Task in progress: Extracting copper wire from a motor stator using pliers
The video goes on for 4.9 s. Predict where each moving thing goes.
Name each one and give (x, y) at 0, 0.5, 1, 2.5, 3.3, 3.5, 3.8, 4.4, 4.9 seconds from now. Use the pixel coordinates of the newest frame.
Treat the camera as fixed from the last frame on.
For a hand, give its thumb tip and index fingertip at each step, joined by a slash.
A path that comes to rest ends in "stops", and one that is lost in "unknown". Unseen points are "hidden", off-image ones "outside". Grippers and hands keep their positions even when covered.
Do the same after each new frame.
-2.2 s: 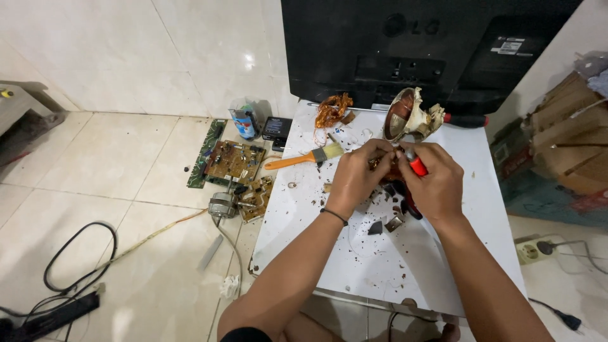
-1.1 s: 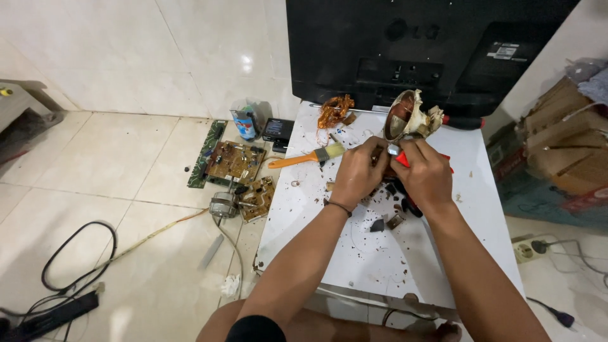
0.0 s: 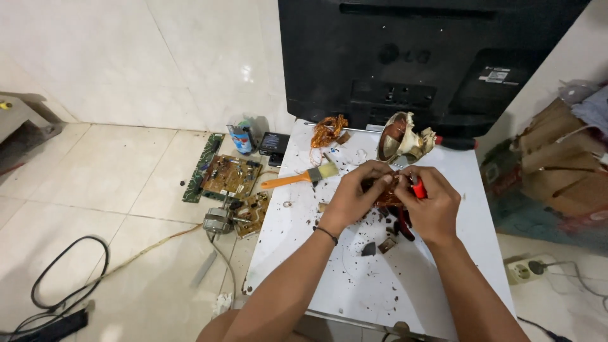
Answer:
red utility knife: (418, 188) (413, 190) (414, 189) (413, 188) (266, 153) (244, 147) (220, 147) (350, 174) (393, 193)
copper winding on dark core piece: (382, 181) (377, 178) (378, 178) (384, 177) (238, 161) (218, 162) (201, 160) (322, 177) (357, 186)
left hand: (390, 179)/(391, 171) (383, 175)/(384, 173) (380, 174)/(381, 176) (392, 176)/(393, 175) (248, 149)/(252, 149) (227, 148)/(229, 148) (208, 149)/(211, 148) (330, 170)/(331, 169) (363, 181)/(366, 181)
right hand: (401, 174)/(406, 175) (393, 177)/(399, 172) (388, 181)/(400, 173) (390, 175)/(401, 174) (251, 152)/(253, 139) (236, 151)/(237, 135) (217, 152)/(215, 133) (334, 174)/(339, 164) (366, 182)/(380, 183)

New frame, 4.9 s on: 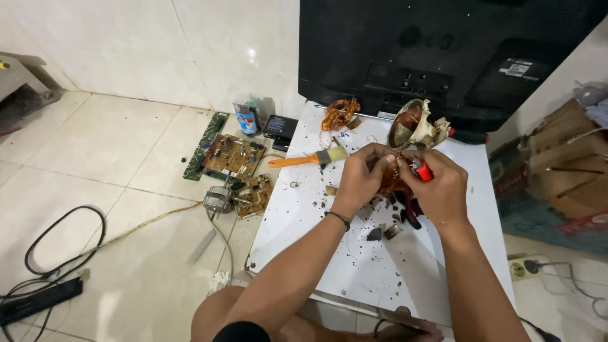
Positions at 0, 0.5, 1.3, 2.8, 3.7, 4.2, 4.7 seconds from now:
red utility knife: (423, 170) (421, 170) (429, 172) (426, 172) (434, 172) stops
left hand: (392, 156)/(394, 157) (400, 164)/(401, 162) (393, 158)/(393, 152) (394, 165)/(399, 160) (396, 160)/(399, 153) (396, 164)/(402, 158) (380, 150)/(386, 142)
right hand: (396, 158)/(410, 159) (408, 160)/(414, 158) (406, 159)/(416, 159) (403, 162)/(413, 161) (410, 162)/(412, 159) (411, 167)/(410, 164) (413, 163)/(426, 159)

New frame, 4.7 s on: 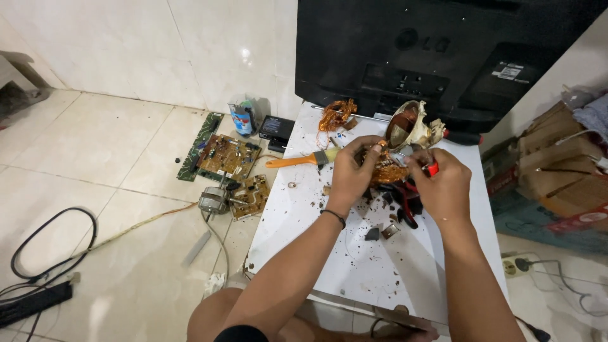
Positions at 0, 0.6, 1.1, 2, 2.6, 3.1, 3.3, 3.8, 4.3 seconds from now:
copper winding on dark core piece: (374, 150) (384, 158) stops
left hand: (377, 148)/(382, 140) (392, 164)/(392, 140) (391, 162)/(392, 141) (393, 163)/(389, 142) (395, 166)/(398, 147) (395, 163)/(393, 142) (396, 164)/(397, 147) (397, 164)/(398, 147) (390, 159)/(389, 143)
right hand: (408, 161)/(422, 157) (401, 159)/(406, 154) (404, 156)/(410, 154) (405, 160)/(412, 157) stops

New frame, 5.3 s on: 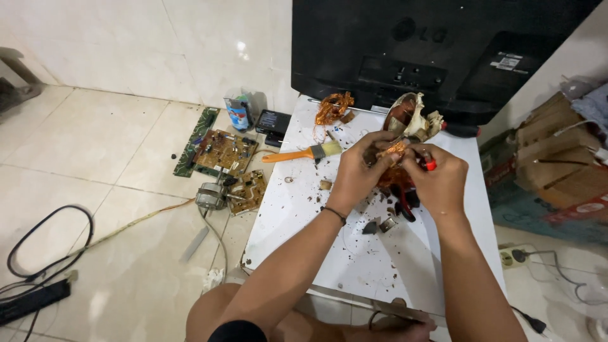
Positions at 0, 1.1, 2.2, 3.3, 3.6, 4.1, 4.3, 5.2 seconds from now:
red utility knife: (428, 163) (429, 167) (418, 166) (420, 169) (406, 168) (412, 165) (414, 164) (412, 169)
copper winding on dark core piece: (386, 150) (378, 151) (378, 151) (367, 144) (372, 145) (383, 149) stops
left hand: (398, 156)/(393, 135) (387, 155)/(387, 147) (386, 153)/(387, 143) (379, 144)/(372, 136) (380, 142)/(374, 138) (388, 155)/(385, 143) (388, 161)/(387, 142) (383, 160)/(390, 147)
right hand: (409, 152)/(414, 150) (409, 149)/(406, 151) (397, 151)/(396, 137) (394, 150)/(397, 149) (383, 157)/(390, 152) (389, 155)/(403, 153) (398, 155)/(405, 150) (398, 153)/(403, 154)

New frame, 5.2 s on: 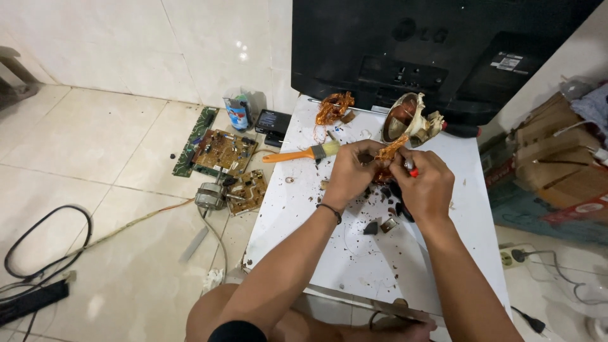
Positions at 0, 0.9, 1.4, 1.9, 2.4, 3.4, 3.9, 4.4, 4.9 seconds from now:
red utility knife: (411, 169) (425, 165) stops
right hand: (398, 154)/(402, 154) (401, 149)/(411, 142) (400, 153)/(418, 134) (399, 152)/(422, 130) (398, 151)/(425, 127) (396, 152)/(428, 125) (396, 153)/(425, 129) (395, 152)/(409, 134) (398, 153)/(425, 127)

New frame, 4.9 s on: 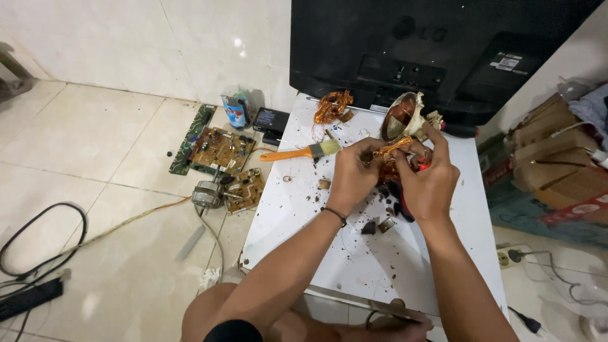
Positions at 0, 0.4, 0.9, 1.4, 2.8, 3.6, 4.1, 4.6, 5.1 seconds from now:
red utility knife: (423, 164) (422, 164) (414, 170) (430, 170) (440, 161) (437, 162) (408, 171) (391, 168) (415, 167)
copper winding on dark core piece: (388, 148) (390, 147) (387, 143) (385, 140) (371, 137) (375, 138) (380, 143) (379, 140) (374, 132)
left hand: (380, 157)/(388, 144) (384, 158)/(388, 148) (389, 149)/(382, 145) (387, 144)/(376, 138) (368, 140)/(365, 140) (375, 138)/(373, 136) (381, 145)/(378, 143) (376, 144)/(375, 144) (371, 138)/(372, 137)
right hand: (399, 153)/(426, 127) (400, 154)/(416, 135) (399, 155)/(415, 129) (400, 149)/(423, 128) (426, 144)/(423, 141) (421, 145)/(421, 137) (389, 158)/(396, 132) (389, 161)/(385, 145) (404, 150)/(406, 139)

